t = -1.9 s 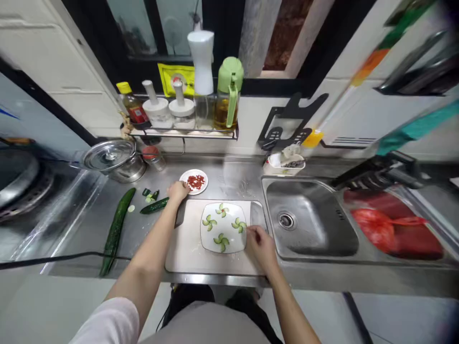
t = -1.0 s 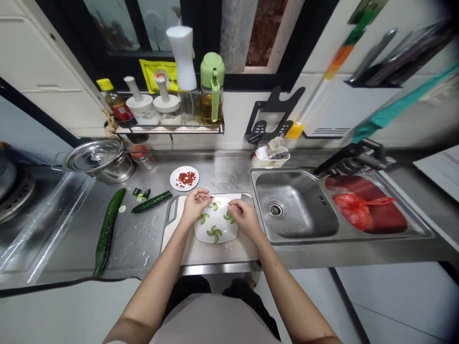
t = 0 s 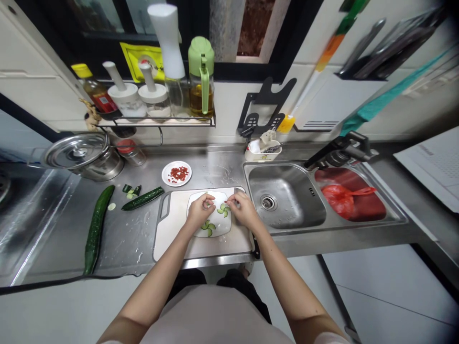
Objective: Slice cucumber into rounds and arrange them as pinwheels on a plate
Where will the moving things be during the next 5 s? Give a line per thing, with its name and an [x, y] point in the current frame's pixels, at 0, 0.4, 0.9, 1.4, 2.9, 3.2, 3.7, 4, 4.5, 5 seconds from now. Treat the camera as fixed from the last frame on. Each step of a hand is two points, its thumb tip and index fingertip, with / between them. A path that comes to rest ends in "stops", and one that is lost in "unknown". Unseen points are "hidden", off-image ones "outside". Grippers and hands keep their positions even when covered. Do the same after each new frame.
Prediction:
small red chili piece: hidden hidden hidden hidden hidden [179, 173] [180, 180] [197, 194] [207, 208] [207, 224]
left hand: [213, 207]/[214, 200] [217, 209]/[217, 206] [221, 209]/[221, 208] [222, 209]/[222, 209] [179, 179]/[181, 177] [180, 178]/[183, 179] [185, 180]/[186, 180] [198, 195]/[197, 191] [206, 211]/[207, 205] [200, 223]/[201, 220]
right hand: [229, 201]/[228, 204] [228, 208]/[227, 210] [227, 209]/[226, 211] [227, 208]/[226, 210] [229, 204]/[228, 207] [230, 204]/[230, 207] [224, 201]/[223, 204] [214, 201]/[211, 203] [211, 211]/[210, 212] [211, 223]/[211, 227]

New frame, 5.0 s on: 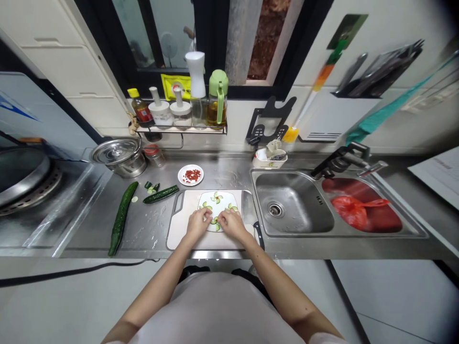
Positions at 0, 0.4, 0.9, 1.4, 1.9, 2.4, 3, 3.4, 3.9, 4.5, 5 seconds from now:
small red chili piece: hidden hidden hidden hidden hidden hidden hidden hidden hidden [194, 177] [207, 201]
left hand: [209, 218]/[211, 215] [211, 221]/[214, 218] [212, 220]/[214, 219] [213, 221]/[214, 219] [213, 221]/[215, 219] [213, 220]/[215, 218] [193, 202]/[193, 200] [187, 185]/[187, 184] [193, 180]/[196, 180] [194, 178]/[195, 180] [206, 200]/[207, 202]
right hand: [220, 218]/[220, 222] [220, 220]/[219, 223] [219, 220]/[219, 224] [220, 221]/[220, 223] [220, 220]/[220, 222] [220, 219]/[220, 221] [239, 206]/[239, 209] [242, 206]/[241, 208] [240, 204]/[240, 207] [240, 204]/[240, 207] [216, 199]/[215, 200]

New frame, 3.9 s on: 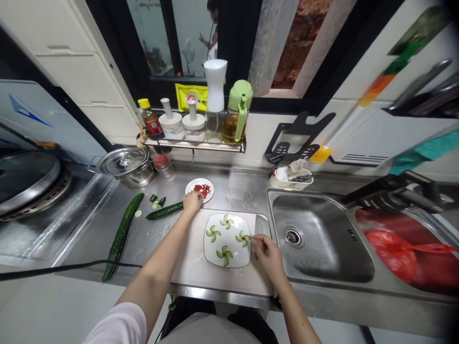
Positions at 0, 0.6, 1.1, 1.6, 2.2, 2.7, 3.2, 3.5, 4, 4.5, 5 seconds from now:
small red chili piece: hidden [202, 194] [215, 228] [216, 233] [215, 230] [214, 232] stops
left hand: [201, 198]/[204, 198] [202, 196]/[203, 198] [213, 227]/[214, 230] [213, 232]/[214, 234] [205, 229]/[207, 226] [206, 231]/[208, 228] [210, 231]/[210, 229] [210, 231]/[210, 228] [209, 231]/[210, 229] [200, 229]/[199, 225] [202, 251]/[200, 243]
right hand: [254, 240]/[253, 240] [254, 239]/[253, 241] [226, 229]/[224, 229] [219, 232]/[219, 234] [218, 230]/[217, 233] [216, 230]/[216, 235] [216, 230]/[216, 235] [216, 231]/[216, 233] [216, 230]/[216, 233] [244, 228]/[241, 227] [249, 258]/[248, 253]

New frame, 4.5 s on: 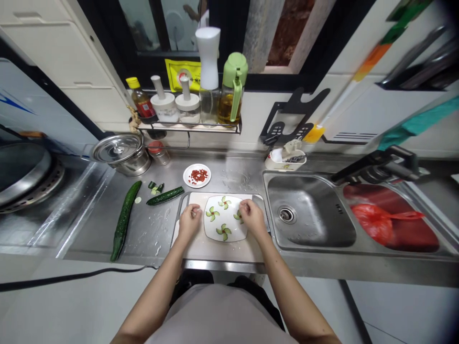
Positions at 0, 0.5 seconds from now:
left hand: [200, 210]/[199, 207] [204, 229]/[201, 223]
right hand: [242, 206]/[239, 206] [247, 232]/[246, 228]

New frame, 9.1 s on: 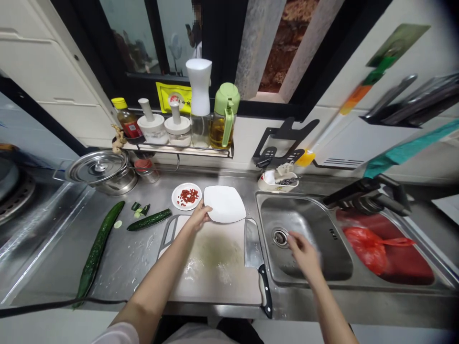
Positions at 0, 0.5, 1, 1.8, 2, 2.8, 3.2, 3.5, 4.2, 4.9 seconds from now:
cut cucumber half: [150, 220] [150, 220] [150, 220] [150, 220] [150, 220] [150, 220] [150, 220] [150, 220] [180, 252] [188, 257]
left hand: [213, 209]/[211, 196] [213, 206]/[213, 197] [210, 205]/[208, 201] [209, 207]/[206, 200] [210, 206]/[206, 200] [191, 219]/[190, 213] [153, 222]/[156, 212] [155, 223]/[158, 209] [182, 255]/[185, 239] [194, 259]/[196, 243]
right hand: [289, 238]/[289, 235] [240, 206]/[243, 207] [239, 207]/[242, 207] [238, 209]/[240, 208] [238, 209]/[240, 209] [258, 224]/[257, 223] [263, 265]/[266, 264] [258, 268]/[262, 266] [259, 273]/[266, 265] [259, 264]/[260, 263]

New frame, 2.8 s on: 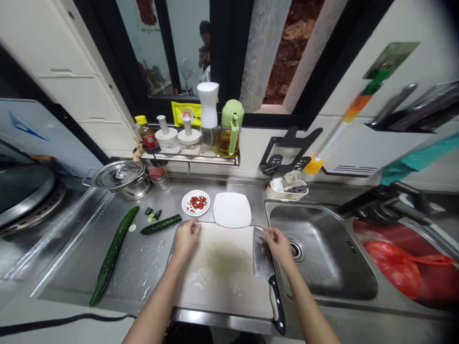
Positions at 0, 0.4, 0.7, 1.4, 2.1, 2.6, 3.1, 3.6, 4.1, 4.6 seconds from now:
cut cucumber half: [161, 225] [161, 225] [161, 225] [188, 257] [196, 262] stops
black-handled cleaver: [265, 265] [265, 265] [264, 263] [266, 267] [269, 270] [228, 259] [220, 261] stops
left hand: [199, 225]/[198, 219] [163, 226]/[166, 217] [165, 228]/[168, 215] [190, 261]/[194, 245] [202, 266]/[204, 249] [206, 266]/[212, 255] stops
right hand: [266, 232]/[266, 231] [273, 276]/[276, 276] [268, 280]/[273, 277] [269, 284]/[276, 277] [269, 274]/[270, 274] [236, 276]/[235, 272] [229, 277]/[227, 276] [228, 278]/[227, 277] [228, 283]/[226, 279] [228, 282]/[225, 280]

